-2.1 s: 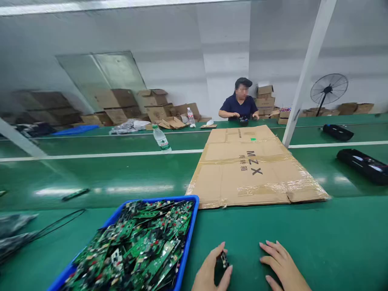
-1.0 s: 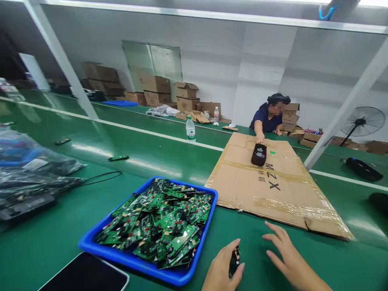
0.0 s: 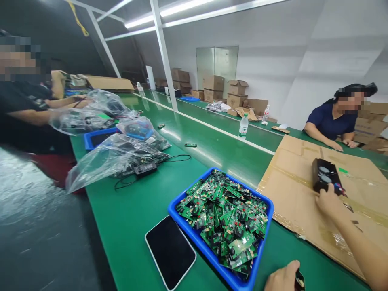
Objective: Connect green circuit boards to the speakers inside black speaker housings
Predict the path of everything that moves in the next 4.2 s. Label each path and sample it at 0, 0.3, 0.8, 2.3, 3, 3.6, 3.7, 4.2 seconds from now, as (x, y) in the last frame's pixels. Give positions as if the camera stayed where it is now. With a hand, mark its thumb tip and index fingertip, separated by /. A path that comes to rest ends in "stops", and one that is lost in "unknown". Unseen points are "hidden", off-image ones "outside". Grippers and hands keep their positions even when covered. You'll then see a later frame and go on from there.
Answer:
black speaker housing: (326, 177) (341, 231) outside outside outside stops
green circuit board: (299, 280) (297, 280) (297, 282) outside outside outside outside outside
left hand: outside/(297, 262) outside/(296, 259) (306, 279)/(291, 252) (315, 288)/(303, 253) outside/(316, 273) outside/(318, 288) outside/(318, 284) outside
right hand: (317, 194)/(321, 195) (365, 276)/(362, 274) outside outside outside outside outside outside

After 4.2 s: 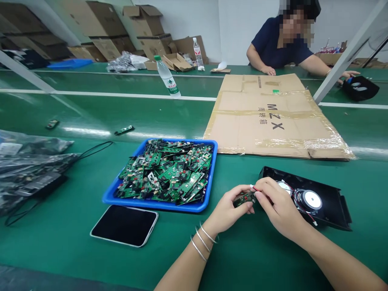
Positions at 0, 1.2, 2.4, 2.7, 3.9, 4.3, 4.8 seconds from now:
green circuit board: (245, 198) (249, 201) (293, 187) (294, 191) (293, 196) stops
left hand: (254, 204)/(257, 191) (258, 211)/(257, 191) (300, 187)/(296, 180) (296, 196)/(299, 186) (299, 201)/(304, 197) (297, 201)/(306, 199) (297, 200)/(308, 198)
right hand: (259, 192)/(253, 197) (256, 195)/(258, 209) (302, 197)/(296, 202) (302, 196)/(297, 203) (297, 200)/(292, 205) (299, 200)/(296, 197) (297, 199)/(294, 200)

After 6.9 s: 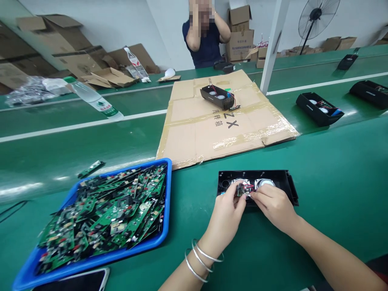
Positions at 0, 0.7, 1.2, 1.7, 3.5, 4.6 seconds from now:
black speaker housing: (217, 97) (217, 97) (217, 97) (217, 97) (217, 97) (219, 131)
green circuit board with red wire: (235, 107) (235, 107) (235, 107) (235, 107) (235, 107) (242, 154)
left hand: (246, 195)/(249, 184) (244, 195)/(249, 185) (246, 198)/(255, 190) (245, 195)/(248, 184) (74, 193)/(85, 186) (129, 152)/(125, 154)
right hand: (254, 195)/(251, 200) (254, 196)/(251, 198) (252, 196)/(247, 186) (255, 195)/(255, 175) unknown

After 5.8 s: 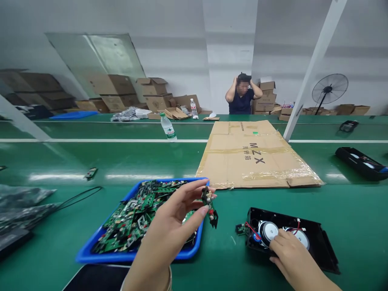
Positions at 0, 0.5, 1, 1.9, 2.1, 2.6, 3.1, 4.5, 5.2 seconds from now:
green circuit board: (210, 207) (212, 209) (220, 209) (216, 219) stops
green circuit board with red wire: (241, 230) (232, 230) (233, 225) (240, 220) (245, 223) (245, 197) (268, 207) (287, 212) (284, 211)
left hand: (208, 203)/(208, 182) (210, 203)/(215, 187) (219, 202)/(224, 189) (243, 231)/(246, 225) (246, 233)/(251, 235) (235, 207)/(240, 200) (252, 211)/(255, 213) (278, 227)/(274, 218) (278, 227)/(278, 220)
right hand: (277, 251)/(274, 255) (246, 240)/(235, 220) (246, 233)/(240, 237) (253, 225)/(245, 227) (252, 223)/(248, 229) (266, 233)/(256, 205) (313, 213)/(312, 213) (294, 227)/(286, 227) (285, 231)/(282, 239)

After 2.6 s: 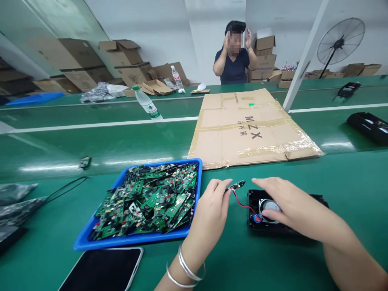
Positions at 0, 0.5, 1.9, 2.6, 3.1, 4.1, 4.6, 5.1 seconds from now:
green circuit board with red wire: (236, 186) (256, 198) (271, 204) (272, 204) (272, 204) (270, 203) (271, 204) (275, 206)
left hand: (228, 191)/(234, 182) (247, 194)/(251, 195) (276, 205)/(271, 196) (276, 206)/(275, 198) (277, 208)/(279, 202) (275, 206)/(274, 196) (276, 206)/(274, 196) (280, 212)/(282, 203)
right hand: (263, 213)/(251, 187) (314, 190)/(312, 189) (292, 204)/(284, 204) (282, 208)/(279, 214) (283, 210)/(281, 219) (296, 196)/(289, 193) (287, 208)/(279, 212) (285, 210)/(283, 218)

